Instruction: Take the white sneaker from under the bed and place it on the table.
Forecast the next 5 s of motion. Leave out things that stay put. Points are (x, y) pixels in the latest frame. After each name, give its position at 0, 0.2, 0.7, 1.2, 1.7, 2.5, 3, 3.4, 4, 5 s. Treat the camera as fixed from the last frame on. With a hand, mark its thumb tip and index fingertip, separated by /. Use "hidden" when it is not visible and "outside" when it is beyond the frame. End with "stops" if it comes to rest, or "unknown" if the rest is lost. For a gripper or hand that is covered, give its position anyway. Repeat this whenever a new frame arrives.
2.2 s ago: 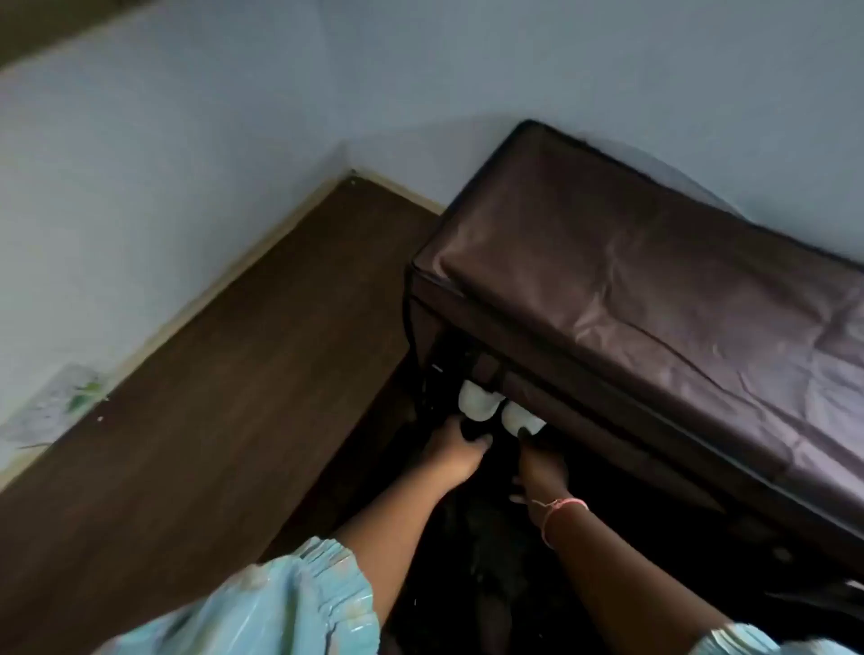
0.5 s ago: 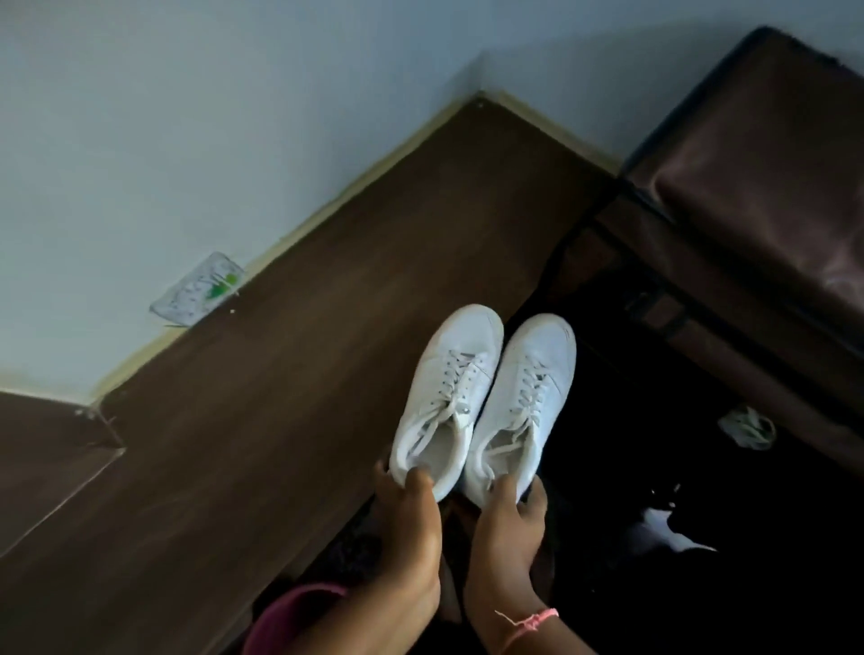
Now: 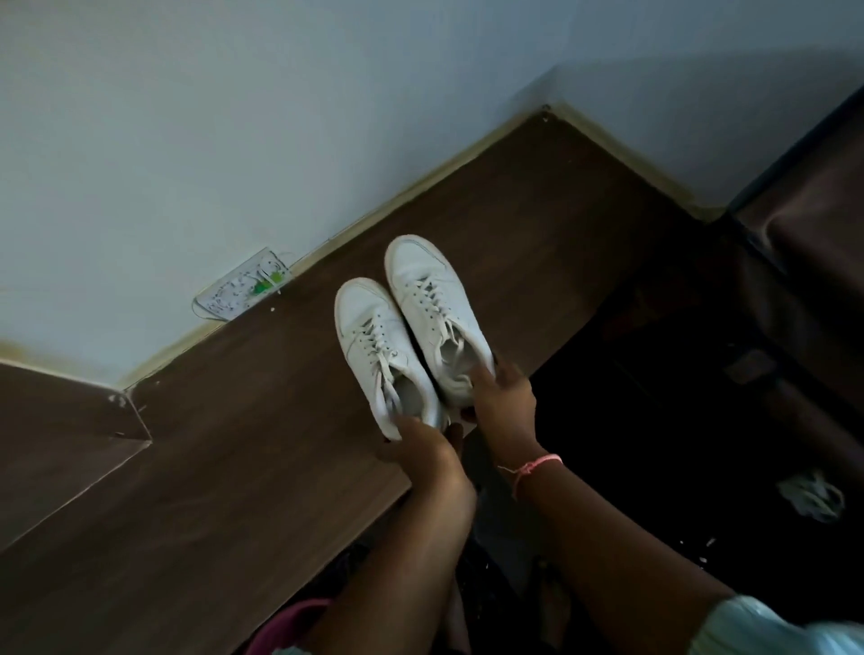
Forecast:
white sneaker: hidden hidden (381, 346) (367, 361) (367, 361) (367, 361) (367, 361) (367, 361) (366, 344) (393, 368)
white sneaker: (437, 315) (427, 313) (426, 312) (413, 320) (413, 320) (413, 320) (413, 320) (413, 320) (413, 320) (428, 306)
clear plastic box of laces: (811, 496) (811, 496) (811, 496) (811, 496) (811, 496) (776, 486) (599, 415) (529, 324) (518, 299) (518, 299)
right hand: (471, 363)/(473, 350) (465, 344)/(463, 343) (471, 331)/(464, 333) (598, 386)/(592, 391) (831, 516)/(846, 527) (803, 510)/(800, 503) (638, 439)/(643, 414) (559, 335)/(562, 314) (479, 318)/(476, 302) (452, 359)/(471, 357)

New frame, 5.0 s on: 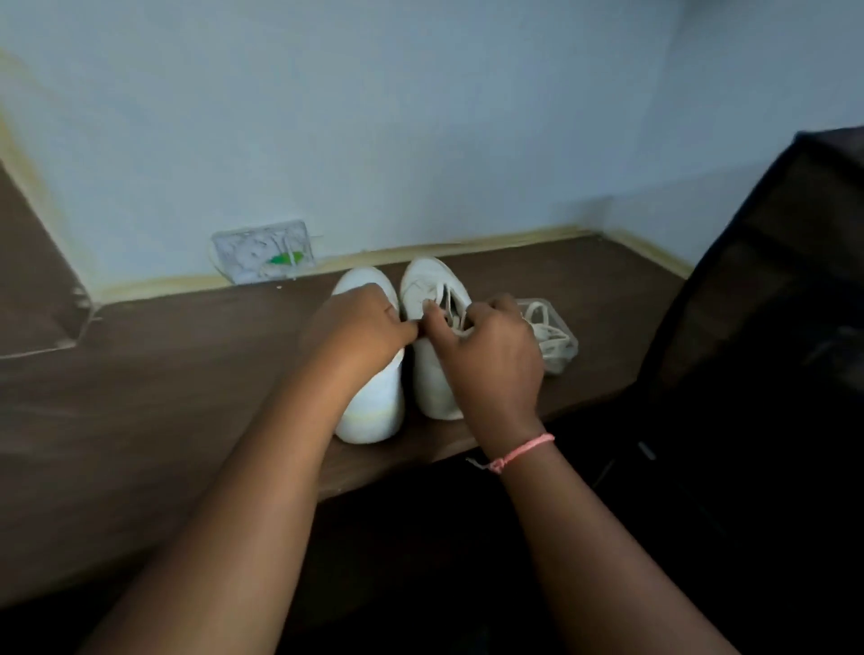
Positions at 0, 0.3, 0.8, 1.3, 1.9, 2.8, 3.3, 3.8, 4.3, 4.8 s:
white sneaker: (369, 371) (340, 355) (282, 334) (291, 322) (303, 313) (290, 335) (290, 335) (290, 335) (303, 335) (370, 387)
white sneaker: (436, 335) (443, 350) (432, 342) (425, 334) (428, 375) (461, 360) (455, 336) (447, 324) (433, 326) (458, 354)
clear plastic box of laces: (547, 336) (547, 336) (547, 336) (547, 336) (547, 336) (577, 320) (589, 301) (579, 303) stops
left hand: (418, 323)/(396, 333) (339, 365)/(323, 321) (210, 289)/(197, 268) (321, 343)/(250, 270) (303, 346)/(305, 297) (464, 371)/(444, 303) (476, 347)/(437, 303) (432, 340)/(443, 292) (320, 333)/(286, 311) (403, 380)/(337, 370)
right hand: (432, 305)/(460, 337) (407, 338)/(457, 350) (438, 350)/(457, 341) (433, 359)/(452, 349) (439, 394)/(451, 360) (586, 351)/(583, 329) (553, 332)/(556, 319) (424, 340)/(464, 303) (393, 366)/(462, 297) (455, 414)/(485, 334)

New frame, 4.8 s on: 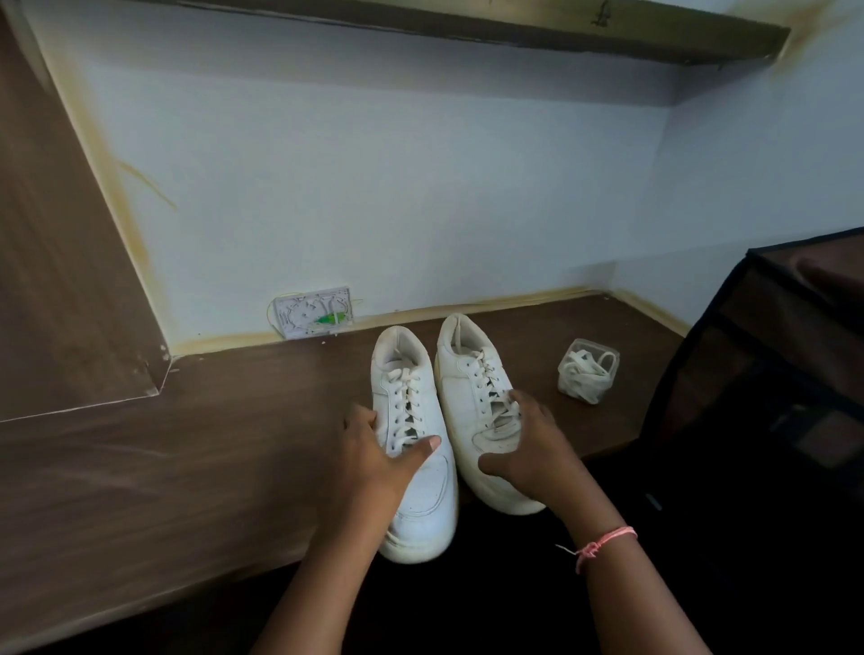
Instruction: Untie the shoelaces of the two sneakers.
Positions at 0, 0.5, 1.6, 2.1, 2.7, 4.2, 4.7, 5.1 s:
white sneaker: (483, 412) (462, 399) stops
left hand: (438, 434)/(384, 423) (385, 383)/(391, 377) (292, 361)/(270, 344) (394, 383)/(387, 376) (387, 374)/(376, 378) (387, 381)/(398, 367) (383, 379)/(395, 368) (376, 380)/(384, 373)
right hand: (480, 463)/(505, 394) (400, 367)/(405, 366) (513, 335)/(512, 386) (410, 385)/(409, 375) (409, 386)/(412, 374) (447, 352)/(465, 382) (407, 390)/(411, 382) (404, 390)/(395, 373)

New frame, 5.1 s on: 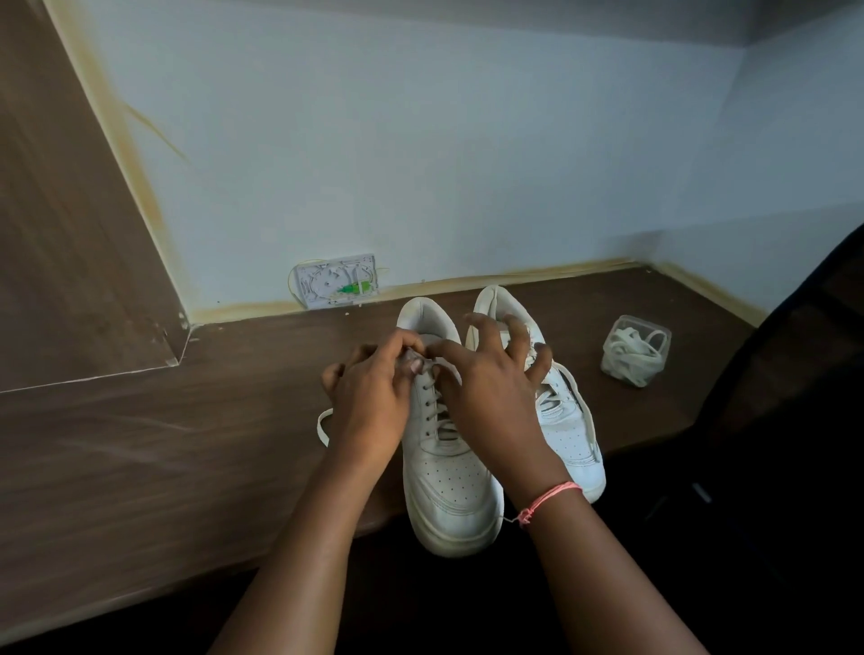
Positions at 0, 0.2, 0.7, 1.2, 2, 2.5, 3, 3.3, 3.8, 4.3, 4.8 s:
left hand: (410, 356)/(419, 348) (413, 357)/(421, 346) (415, 359)/(422, 350) (423, 356)/(427, 349) (425, 354)/(427, 346) (426, 352)/(426, 347) (426, 351)/(428, 346) (428, 351)/(428, 346) (429, 351)/(429, 345) (451, 355)/(446, 348) (440, 361)/(443, 360)
right hand: (441, 367)/(431, 349) (442, 368)/(435, 351) (436, 360)/(432, 351) (459, 351)/(456, 358) (459, 348)/(467, 335) (455, 346)/(466, 328) (471, 346)/(477, 328) (533, 341)/(534, 337) (490, 354)/(486, 347) (483, 361)/(501, 317) (428, 392)/(481, 329)

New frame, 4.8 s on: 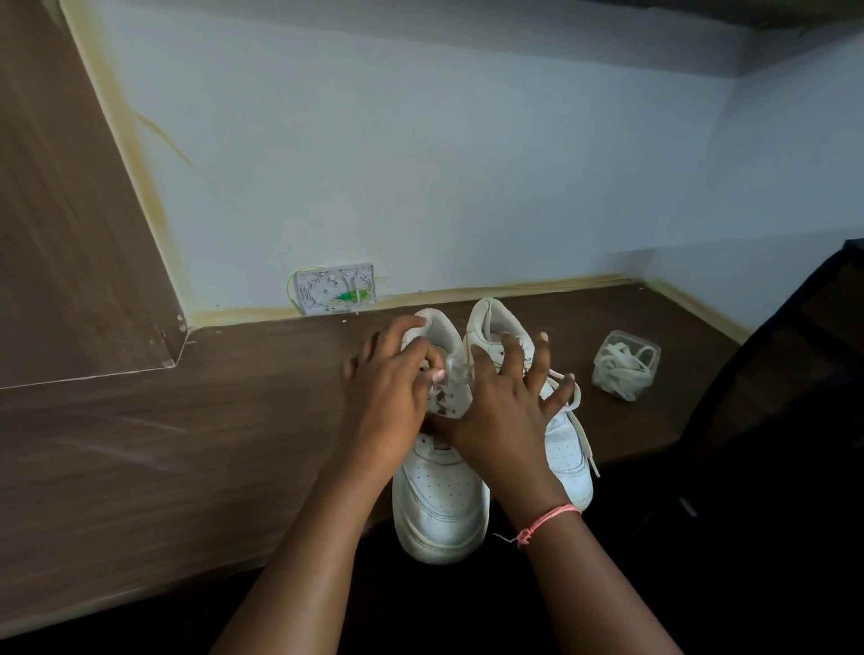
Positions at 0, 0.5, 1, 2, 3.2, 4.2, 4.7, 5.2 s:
white sneaker: (437, 439) (435, 428) (430, 418) (426, 413) stops
left hand: (435, 371)/(438, 370) (432, 354)/(415, 358) (375, 334)/(367, 346) (403, 341)/(391, 350) (391, 357)/(385, 359) (393, 352)/(389, 344) (386, 356)/(387, 340) (381, 362)/(393, 330)
right hand: (422, 401)/(476, 340) (420, 395)/(478, 342) (413, 401)/(472, 339) (406, 399)/(481, 337) (407, 400)/(474, 339) (403, 403)/(442, 346) (404, 401)/(440, 341) (437, 382)/(435, 367)

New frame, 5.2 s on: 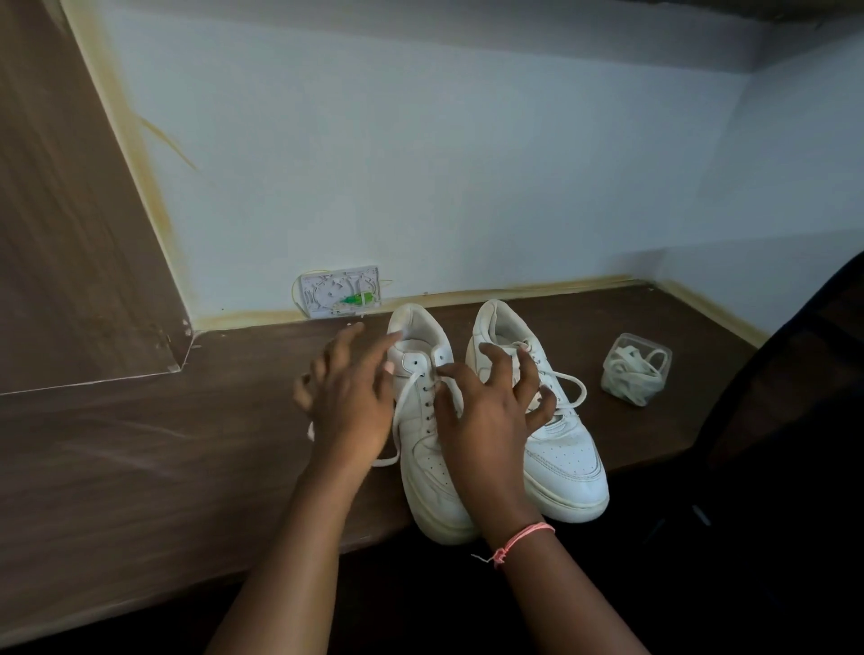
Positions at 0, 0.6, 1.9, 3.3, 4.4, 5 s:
left hand: (385, 367)/(397, 334) (396, 372)/(411, 355) (400, 369)/(411, 349) (418, 364)/(429, 350) (443, 383)/(422, 354) (439, 374)/(435, 380)
right hand: (441, 387)/(440, 372) (462, 381)/(465, 382) (450, 374)/(453, 369) (474, 369)/(504, 329) (445, 401)/(458, 375) (425, 405)/(472, 359)

